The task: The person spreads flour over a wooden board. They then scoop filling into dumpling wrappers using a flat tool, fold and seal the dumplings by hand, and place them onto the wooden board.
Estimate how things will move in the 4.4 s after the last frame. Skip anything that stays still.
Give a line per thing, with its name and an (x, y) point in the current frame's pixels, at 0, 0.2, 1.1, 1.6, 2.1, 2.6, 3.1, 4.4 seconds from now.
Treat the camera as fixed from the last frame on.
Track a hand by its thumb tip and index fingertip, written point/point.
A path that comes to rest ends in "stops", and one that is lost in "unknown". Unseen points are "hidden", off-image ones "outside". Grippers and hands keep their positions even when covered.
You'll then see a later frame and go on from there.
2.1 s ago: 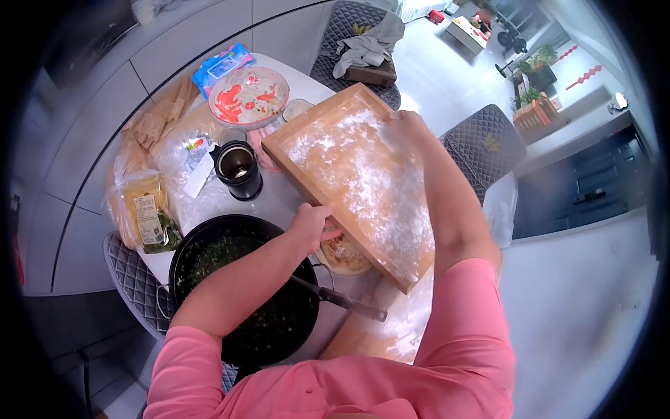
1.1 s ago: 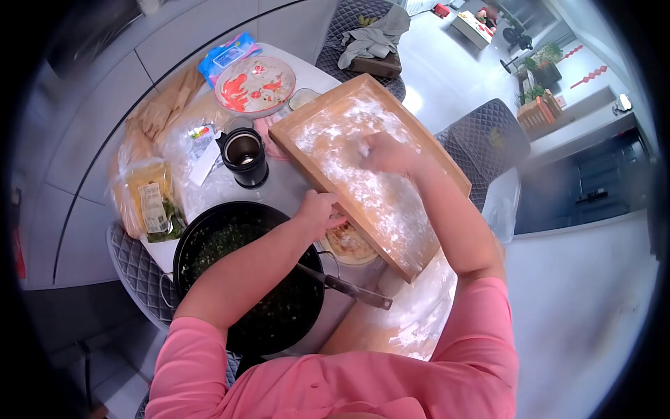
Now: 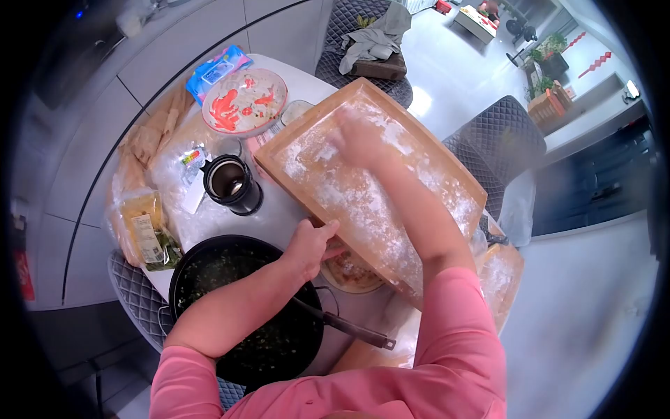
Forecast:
floured wooden board with raised rim: (372, 183) (371, 183) (381, 189) (382, 189) (386, 188) (388, 179) stops
left hand: (336, 222)/(336, 217) (336, 223)/(337, 217) (340, 222)/(342, 218) (341, 224)/(343, 222) (339, 221)/(340, 219) (330, 228)/(315, 216) (352, 374)/(348, 339) outside/(344, 413)
right hand: (334, 137)/(341, 113) (325, 149)/(326, 130) (386, 177)/(387, 153) (438, 252)/(444, 227) (396, 271)/(383, 255) (397, 261)/(406, 242) (443, 372)/(465, 361) (392, 413)/(411, 404)

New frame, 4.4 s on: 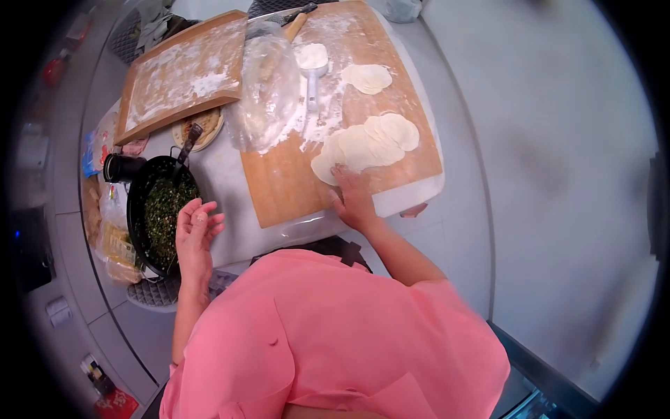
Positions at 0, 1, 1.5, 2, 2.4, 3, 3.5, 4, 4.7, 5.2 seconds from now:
black mug with handle: (122, 169) (122, 169) (122, 169) (122, 169) (122, 169) (122, 169) (122, 169) (122, 172) (123, 172) (120, 184)
bunch of overlapping dumpling wrappers: (343, 155) (320, 176) (269, 190) stops
round dumpling wrapper: hidden hidden (287, 167) (287, 167) (285, 171) (177, 240) (137, 278) (151, 296) (154, 300) (157, 294)
left hand: (202, 212)/(200, 201) (204, 220)/(203, 211) (197, 239)/(198, 232) (197, 258)/(197, 250) (188, 247)/(190, 237) (151, 243)/(158, 228) (121, 284)/(121, 274) (136, 299)/(137, 291) (139, 302)/(140, 295) (141, 294)/(142, 287)
right hand: (336, 194)/(339, 168) (293, 187)/(298, 164) (293, 177)/(295, 153) (290, 183)/(288, 167) (287, 187)/(294, 178) (162, 234)/(162, 224) (124, 195)/(125, 183) (111, 188)/(97, 160) (111, 186)/(96, 158) (114, 200)/(91, 181)

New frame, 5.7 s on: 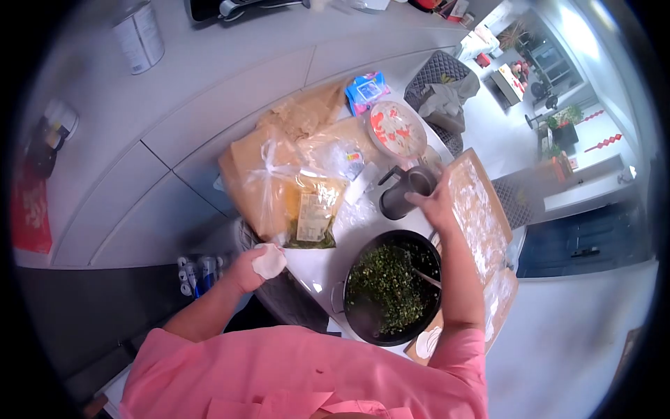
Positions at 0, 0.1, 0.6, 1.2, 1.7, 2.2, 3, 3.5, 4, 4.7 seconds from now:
floured wooden board with raised rim: (476, 215) (476, 215) (476, 215) (476, 215) (472, 214) (470, 215) (469, 187) (356, 166) (310, 181) (313, 179)
black mug with handle: (406, 193) (403, 155) (252, 30) (242, 21) stops
round dumpling wrapper: (269, 261) (273, 258) (274, 249) (278, 253) (281, 257) (292, 237) (294, 214) (238, 210) (246, 233) (256, 236)
left hand: (267, 250)/(277, 247) (271, 247)/(282, 245) (273, 245)/(286, 240) (277, 247)/(289, 243) (279, 247)/(289, 243) (290, 223)/(303, 222) (293, 204)/(305, 201) (230, 195)/(243, 188) (237, 222)/(250, 217) (252, 223)/(267, 221)
right hand: (409, 194)/(436, 161) (409, 151)/(436, 109) outside (322, 35)/(347, 28) (452, 205)/(438, 205) (460, 219)/(454, 218) (462, 224)/(461, 223) (376, 217)/(377, 214) (327, 236)/(328, 228) (335, 248)/(348, 238)

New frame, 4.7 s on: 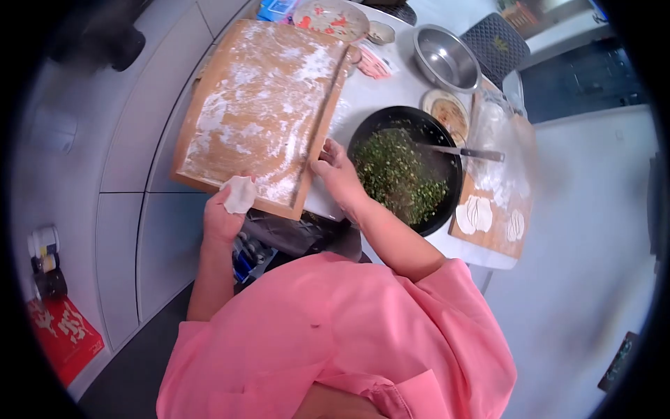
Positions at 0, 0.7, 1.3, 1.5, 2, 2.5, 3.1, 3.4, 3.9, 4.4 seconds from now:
round dumpling wrapper: (239, 195) (310, 194) (376, 218) (370, 217) (352, 209) (372, 202) (378, 184) (375, 196) (392, 190) (398, 177)
flat metal filling spreader: hidden hidden (449, 220) (429, 208) (401, 213) (410, 203) (433, 190) (400, 187) (415, 192) (417, 194)
left hand: (227, 185)/(241, 175) (300, 183)/(310, 173) (377, 217)/(380, 201) (364, 212)/(369, 199) (350, 205)/(347, 192) (366, 189)/(368, 180) (379, 181)/(375, 167) (371, 180)/(374, 177) (380, 170)/(393, 167) (397, 159)/(400, 157)
right hand: (314, 160)/(325, 144) (400, 219)/(410, 214) (451, 223)/(449, 219) (432, 211)/(429, 205) (407, 214)/(402, 216) (423, 210)/(416, 207) (439, 199)/(436, 191) (405, 187)/(399, 184) (424, 198)/(419, 188) (430, 217)/(426, 201)

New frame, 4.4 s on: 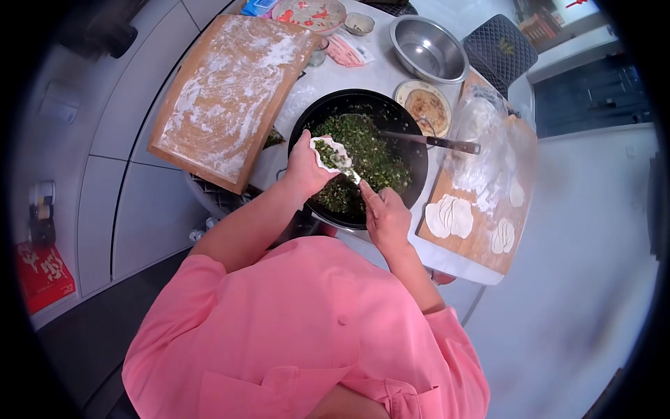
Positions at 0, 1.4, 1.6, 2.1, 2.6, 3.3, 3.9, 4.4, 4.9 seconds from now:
round dumpling wrapper: (329, 154) (346, 181) (348, 190) (362, 197) (354, 197) (349, 199) (333, 217) (292, 186) (227, 165)
flat metal filling spreader: (353, 175) (370, 192) (374, 198) (378, 211) hidden hidden hidden hidden (376, 207)
left hand: (324, 134)/(335, 134) (337, 146)/(358, 155) (359, 181)/(367, 181) (359, 185)/(372, 190) (352, 191)/(367, 191) (351, 189)/(365, 175) (335, 198)/(361, 189) (290, 176)/(300, 159) (229, 163)/(232, 158)
right hand: (369, 203)/(361, 183) (357, 209)/(362, 204) (360, 198)/(366, 192) (388, 183)/(385, 182) (345, 199)/(336, 186) (360, 178)/(336, 204) (340, 198)/(324, 209) (284, 190)/(286, 164) (323, 185)/(330, 164)

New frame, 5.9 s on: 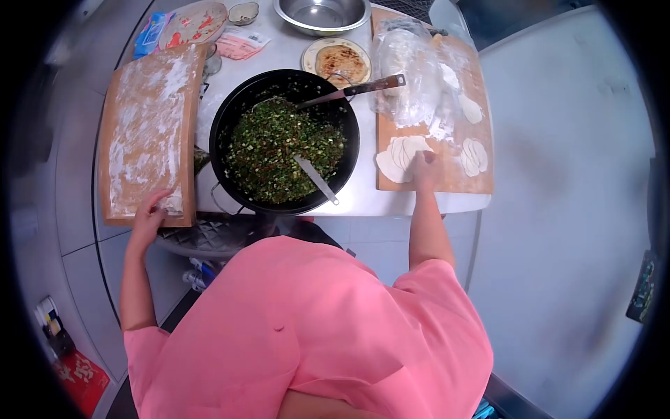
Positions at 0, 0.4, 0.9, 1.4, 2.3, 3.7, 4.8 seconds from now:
round dumpling wrapper: (420, 150) (420, 149) (403, 159) (232, 184) (227, 197) (218, 177) (242, 158)
flat metal filling spreader: (316, 179) (316, 179) (316, 179) (308, 167) (301, 179) (290, 175) (257, 168)
left hand: (161, 213)/(167, 195) (167, 180)/(172, 163) (316, 171)/(329, 160) (225, 176)/(238, 161) (217, 194)/(225, 184) (208, 173)/(217, 159) (222, 147)/(243, 139)
right hand: (421, 153)/(426, 154) (421, 153)/(424, 154) (413, 153)/(404, 150) (319, 179)/(322, 174) (303, 179)/(301, 184) (295, 176)/(291, 178) (285, 190)/(264, 174)

